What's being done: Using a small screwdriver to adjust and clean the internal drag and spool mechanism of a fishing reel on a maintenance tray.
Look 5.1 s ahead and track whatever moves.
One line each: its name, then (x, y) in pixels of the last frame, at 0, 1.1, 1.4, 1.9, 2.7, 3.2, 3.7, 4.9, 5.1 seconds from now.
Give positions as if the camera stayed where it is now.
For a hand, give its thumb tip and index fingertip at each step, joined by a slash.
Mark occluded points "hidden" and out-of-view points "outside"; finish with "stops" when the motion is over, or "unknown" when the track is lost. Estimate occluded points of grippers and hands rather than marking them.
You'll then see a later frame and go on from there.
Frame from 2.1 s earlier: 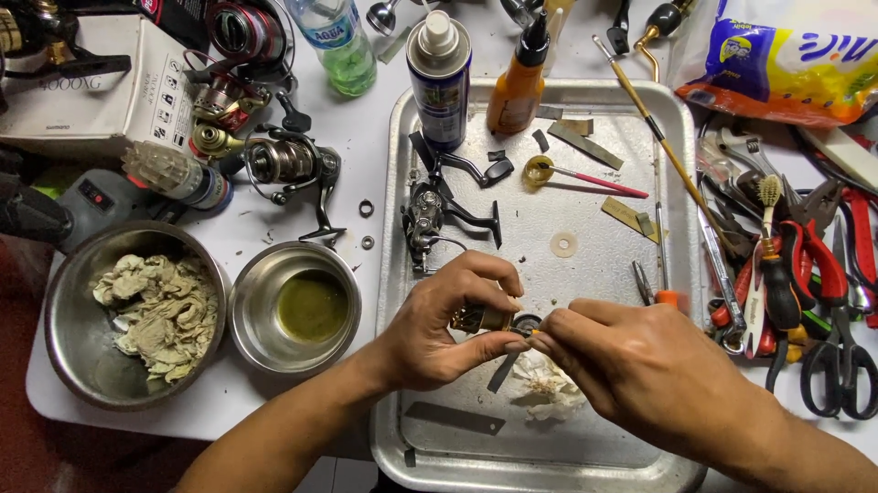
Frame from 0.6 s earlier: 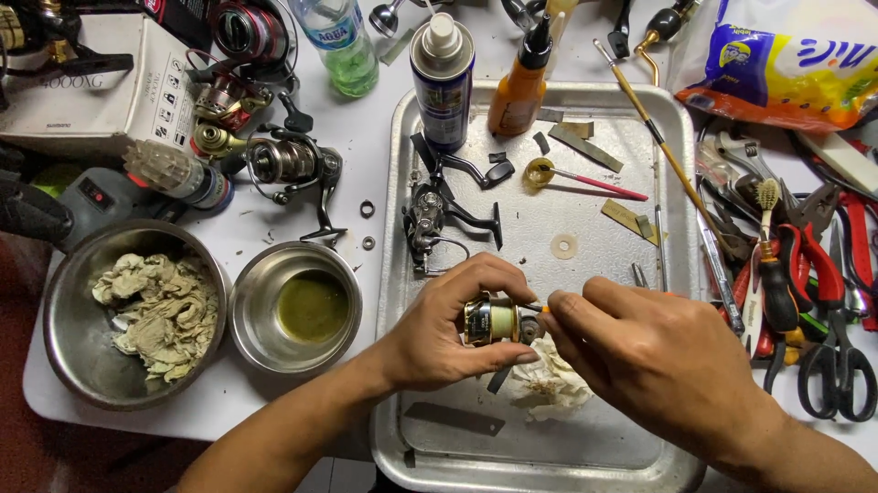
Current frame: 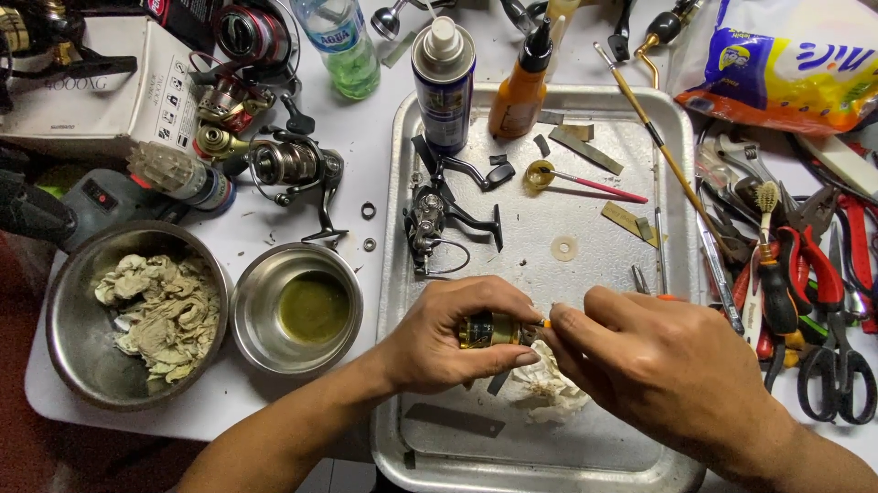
left hand: (532, 359)/(533, 319) (528, 352)/(531, 320) (528, 351)/(529, 313) (525, 354)/(522, 293) (526, 347)/(525, 310) (520, 347)/(517, 287) (523, 352)/(515, 291) (528, 360)/(518, 287) (526, 356)/(513, 295)
right hand: (549, 331)/(576, 338) (543, 332)/(567, 334) (540, 347)/(569, 348) (548, 346)/(557, 336) (542, 354)/(558, 346) (540, 357)/(551, 346) (543, 358)/(555, 350) (540, 360)/(558, 355) (541, 357)/(553, 349)

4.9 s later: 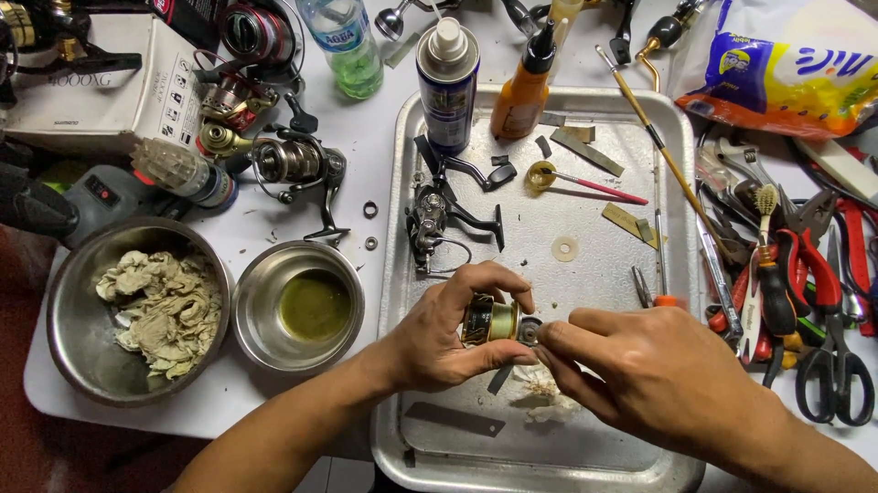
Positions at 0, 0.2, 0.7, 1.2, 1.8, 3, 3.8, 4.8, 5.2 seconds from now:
gold fishing reel spool with pale line: (490, 320) (487, 322) (488, 323) (486, 333) (488, 340) (490, 323) (485, 313) stops
small yellow-handled screwdriver: hidden hidden hidden hidden hidden (542, 306) (525, 312) (523, 306) (522, 314)
left hand: (529, 359)/(520, 286) (528, 355)/(515, 294) (528, 358)/(515, 294) (528, 372)/(516, 307) (526, 382)/(516, 305) (527, 369)/(515, 289) (486, 308)/(510, 298) (496, 311)/(506, 303) (494, 313)/(505, 310)
right hand: (541, 359)/(558, 353) (542, 356)/(554, 348) (542, 357)/(557, 352) (542, 366)/(547, 361) (543, 365)/(545, 362) (550, 322)/(564, 318) (504, 358)/(550, 318) (504, 340)/(551, 313) (503, 346)/(551, 318)

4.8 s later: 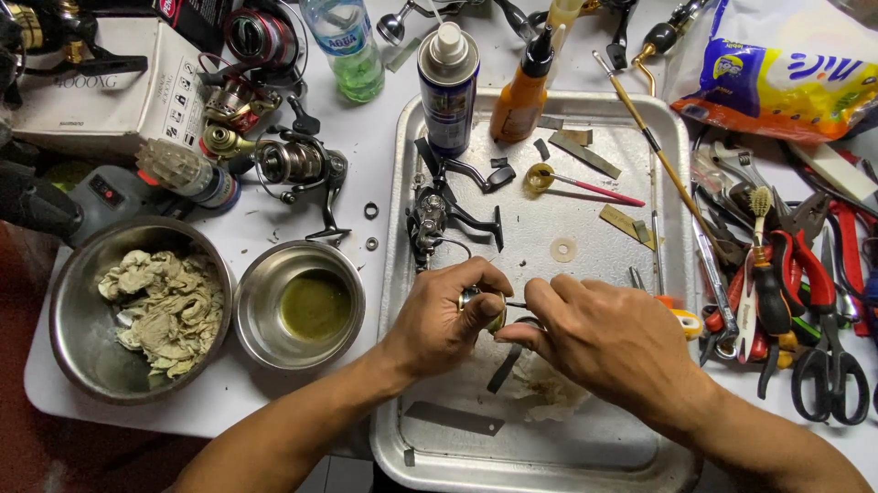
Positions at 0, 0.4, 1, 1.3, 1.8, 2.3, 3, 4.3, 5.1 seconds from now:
small yellow-handled screwdriver: (521, 305) (520, 313) (518, 321) (516, 323) (524, 308) (521, 309) (517, 315) stops
left hand: (495, 307)/(505, 302) (494, 309)/(504, 308) (491, 302)/(503, 305) (487, 293)/(505, 303) (476, 266)/(507, 293) (501, 305)/(506, 303) (491, 294)/(503, 304) (485, 288)/(499, 299) (476, 279)/(498, 295)

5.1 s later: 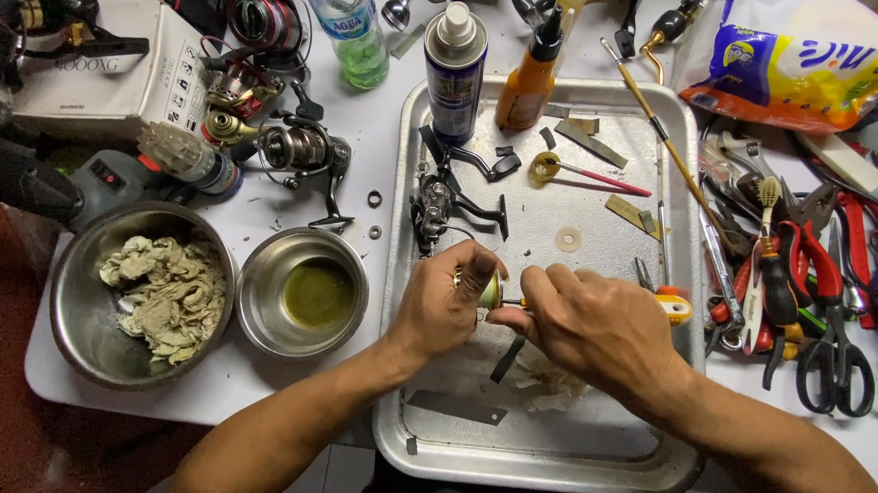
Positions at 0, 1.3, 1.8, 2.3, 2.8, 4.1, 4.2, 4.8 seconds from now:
gold fishing reel spool with pale line: (484, 289) (503, 291) (502, 290) (505, 291) (505, 295) (502, 307) stops
small yellow-handled screwdriver: (520, 303) (547, 293) (543, 296) (543, 290) (542, 294) (540, 302) (541, 296) (543, 293)
left hand: (483, 264)/(503, 283) (513, 298)/(535, 272) (513, 281)/(523, 280) (508, 269)/(523, 285) (501, 263)/(520, 289) (508, 299)/(529, 290) (511, 302)/(531, 279) (507, 313)/(526, 263)
right hand: (493, 322)/(549, 305) (518, 331)/(572, 294) (512, 329)/(576, 301) (511, 329)/(578, 298) (514, 329)/(576, 298) (508, 350)/(568, 300) (510, 351)/(564, 290) (519, 340)/(573, 291)

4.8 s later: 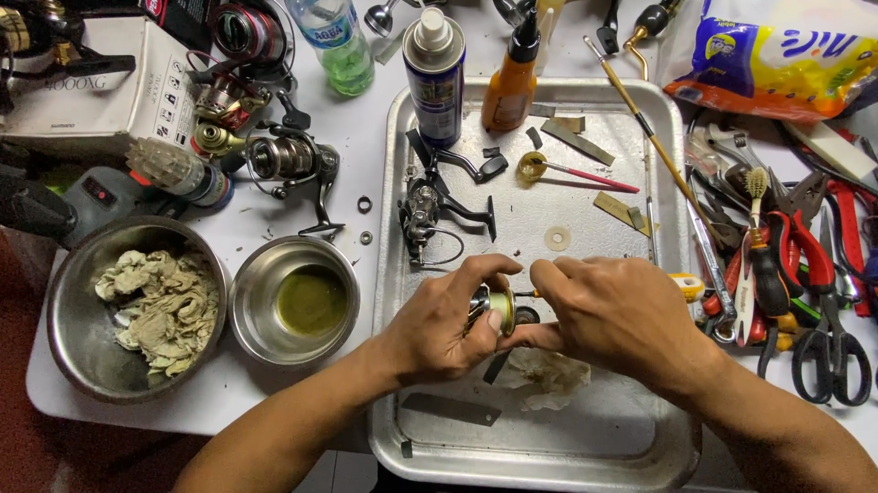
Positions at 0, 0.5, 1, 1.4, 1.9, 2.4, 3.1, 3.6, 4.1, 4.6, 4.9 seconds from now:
gold fishing reel spool with pale line: (492, 308) (490, 306) (488, 305) (487, 303) (484, 298) (487, 303) (488, 304) (484, 297) (491, 289) stops
small yellow-handled screwdriver: (532, 294) (530, 310) (529, 307) (526, 308) (521, 311) (535, 291) (534, 294) (529, 308) (544, 281) stops
left hand: (494, 316)/(512, 266) (492, 311)/(506, 257) (490, 305)/(502, 255) (489, 294)/(498, 256) (489, 284)/(492, 254) (497, 311)/(496, 259) (499, 313)/(496, 267) (489, 297)/(488, 255) (497, 313)/(500, 264) (499, 313)/(500, 276) (507, 312)/(501, 273)

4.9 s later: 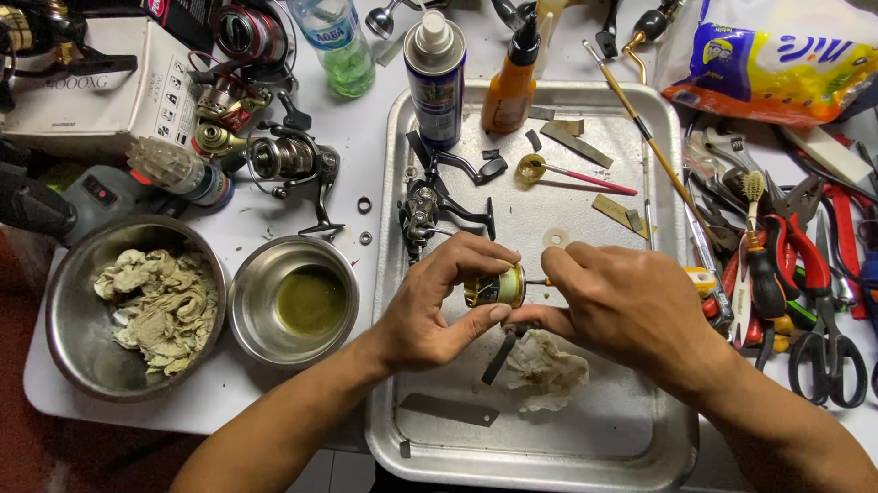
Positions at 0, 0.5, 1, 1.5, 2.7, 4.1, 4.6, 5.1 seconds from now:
right hand: (509, 326)/(569, 280) (513, 321)/(573, 288) (509, 313)/(566, 287) (517, 318)/(576, 279) (521, 326)/(580, 285) (525, 314)/(578, 284) stops

